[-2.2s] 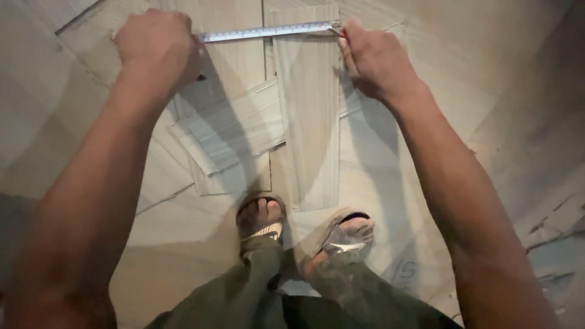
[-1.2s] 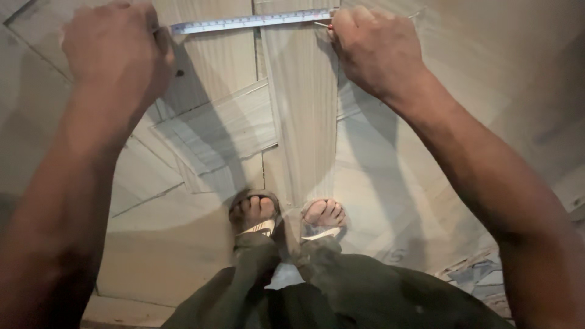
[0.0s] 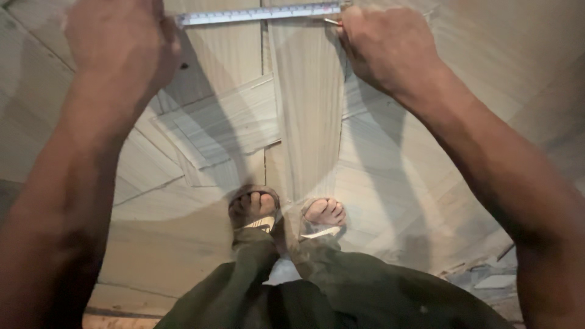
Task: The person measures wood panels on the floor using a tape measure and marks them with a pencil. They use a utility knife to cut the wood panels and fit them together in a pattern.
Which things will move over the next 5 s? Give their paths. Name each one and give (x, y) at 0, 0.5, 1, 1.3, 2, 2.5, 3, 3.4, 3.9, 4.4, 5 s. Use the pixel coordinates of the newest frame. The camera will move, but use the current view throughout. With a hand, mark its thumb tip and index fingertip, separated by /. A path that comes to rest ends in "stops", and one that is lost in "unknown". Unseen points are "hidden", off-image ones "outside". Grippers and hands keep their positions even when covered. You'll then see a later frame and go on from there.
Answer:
red marking pencil with metal tip: (339, 24) (330, 32) (319, 21) (316, 25) (321, 42) (322, 41) (309, 49) (321, 62) (327, 34) (302, 46) (303, 48)
left hand: (167, 24)/(151, 31) (164, 24)/(156, 15) (161, 21)/(152, 15) (163, 22)/(149, 20) (155, 22)/(146, 16) (159, 21)/(146, 18) (159, 22)/(151, 9) (157, 22)/(146, 15) (159, 23)/(147, 14) (161, 19)/(150, 5) (164, 24)/(149, 20)
right hand: (338, 32)/(360, 36) (329, 39)/(347, 42) (322, 29)/(339, 34) (321, 31)/(337, 35) (324, 46)/(340, 50) (324, 48)/(342, 53) (310, 52)/(327, 57) (320, 69)/(325, 66) (331, 43)/(331, 38) (307, 54)/(318, 55) (305, 53)/(322, 59)

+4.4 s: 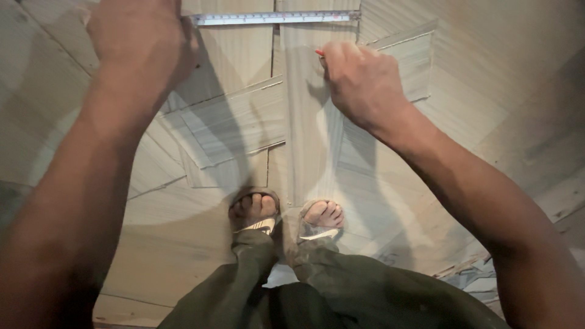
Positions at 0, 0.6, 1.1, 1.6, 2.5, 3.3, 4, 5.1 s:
tape measure: (258, 18) (258, 20) (258, 24) (260, 22) (258, 23) (260, 22) (263, 16) (246, 32)
red marking pencil with metal tip: (321, 53) (321, 55) (325, 46) (326, 41) (325, 42) (327, 40) (330, 34) (340, 76)
left hand: (186, 19)/(176, 4) (188, 23)/(173, 18) (184, 26)/(173, 29) (189, 25)/(172, 28) (184, 23)/(170, 27) (188, 21)/(169, 29) (185, 19)/(175, 15) (172, 44)/(160, 40)
right hand: (325, 61)/(336, 63) (323, 61)/(339, 67) (327, 54)/(343, 59) (328, 48)/(344, 55) (330, 52)/(341, 55) (328, 48)/(343, 54) (338, 49)/(346, 51) (340, 80)/(357, 87)

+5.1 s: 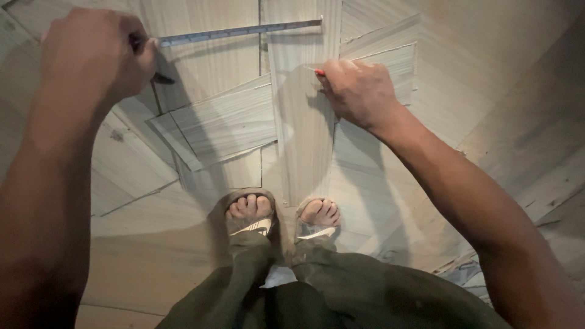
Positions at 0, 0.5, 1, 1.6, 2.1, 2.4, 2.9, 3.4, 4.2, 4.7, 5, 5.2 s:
tape measure: (222, 33) (222, 33) (218, 27) (214, 27) (215, 25) (215, 23) (168, 24) (238, 34) (234, 24) stops
left hand: (147, 48)/(135, 44) (148, 45)/(131, 40) (133, 33)/(125, 34) (141, 40)/(123, 40) (134, 33)/(117, 41) (136, 32)/(117, 41) (141, 24)/(124, 27) (167, 39)/(157, 38) (156, 34)/(143, 40) (157, 33)/(144, 37) (155, 30)/(145, 37) (160, 32)/(149, 35)

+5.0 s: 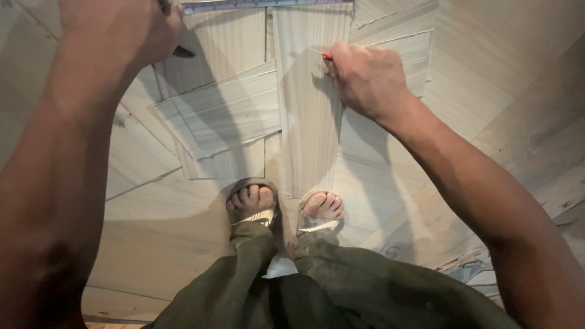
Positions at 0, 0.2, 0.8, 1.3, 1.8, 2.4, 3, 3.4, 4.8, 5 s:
tape measure: (247, 4) (248, 6) (229, 9) (250, 14) (253, 25) (255, 37) (290, 174) (287, 166) (282, 164) (282, 163)
red marking pencil with metal tip: (327, 56) (328, 56) (327, 57) (327, 57) (329, 57) (336, 86) (369, 173) (369, 141) (342, 173) (339, 168)
left hand: (165, 6)/(154, 13) (170, 8)/(158, 11) (183, 17)/(166, 20) (164, 18)/(155, 17) unknown
right hand: (328, 63)/(343, 66) (328, 64)/(344, 67) (328, 65)/(344, 68) (329, 65)/(346, 68) (329, 64)/(346, 67) (335, 90)/(353, 96) (352, 179)/(365, 160) (348, 152)/(368, 147) (343, 176)/(355, 180) (342, 172)/(354, 177)

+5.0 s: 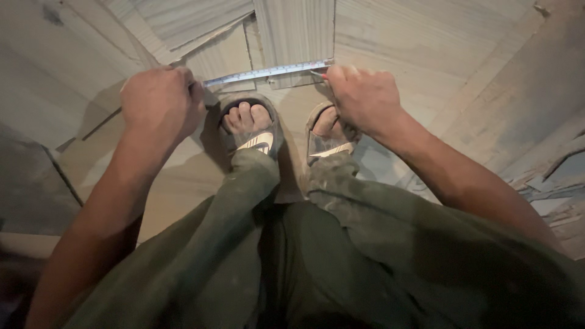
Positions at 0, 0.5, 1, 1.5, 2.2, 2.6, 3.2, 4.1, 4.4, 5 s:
tape measure: (256, 74) (255, 75) (254, 75) (256, 75) (260, 74) (259, 78) (261, 76) (262, 61) (261, 75) (260, 75)
red marking pencil with metal tip: (324, 76) (323, 74) (323, 74) (324, 76) (332, 78) (336, 86) (329, 78) (337, 82) (330, 79) (326, 82)
right hand: (326, 80)/(341, 85) (332, 84)/(340, 80) (334, 85)/(342, 83) (332, 85)/(343, 84) (341, 93)/(349, 90) (342, 90)/(351, 89) (337, 86)/(345, 84) (341, 87)/(352, 88) (339, 86)/(349, 87) (349, 95)/(343, 83)

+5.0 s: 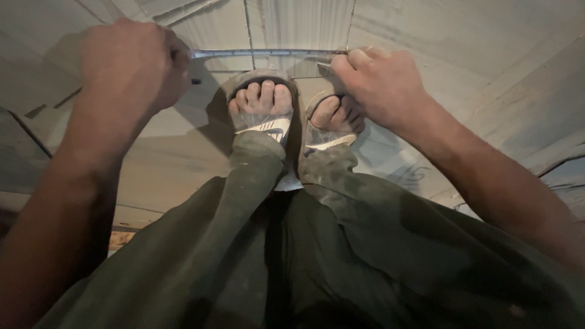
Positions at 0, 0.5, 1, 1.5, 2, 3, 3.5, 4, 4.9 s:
red marking pencil with metal tip: (328, 66) (330, 63) (328, 70) (341, 71) (355, 72) (308, 72) (310, 73) (310, 73) (307, 68)
right hand: (352, 83)/(347, 69) (348, 83)/(346, 70) (349, 84)/(348, 72) (347, 85)/(347, 78) (349, 79)/(357, 73) (313, 93)/(324, 79) (315, 84)/(325, 80) (318, 100)/(326, 82) (317, 100)/(326, 84)

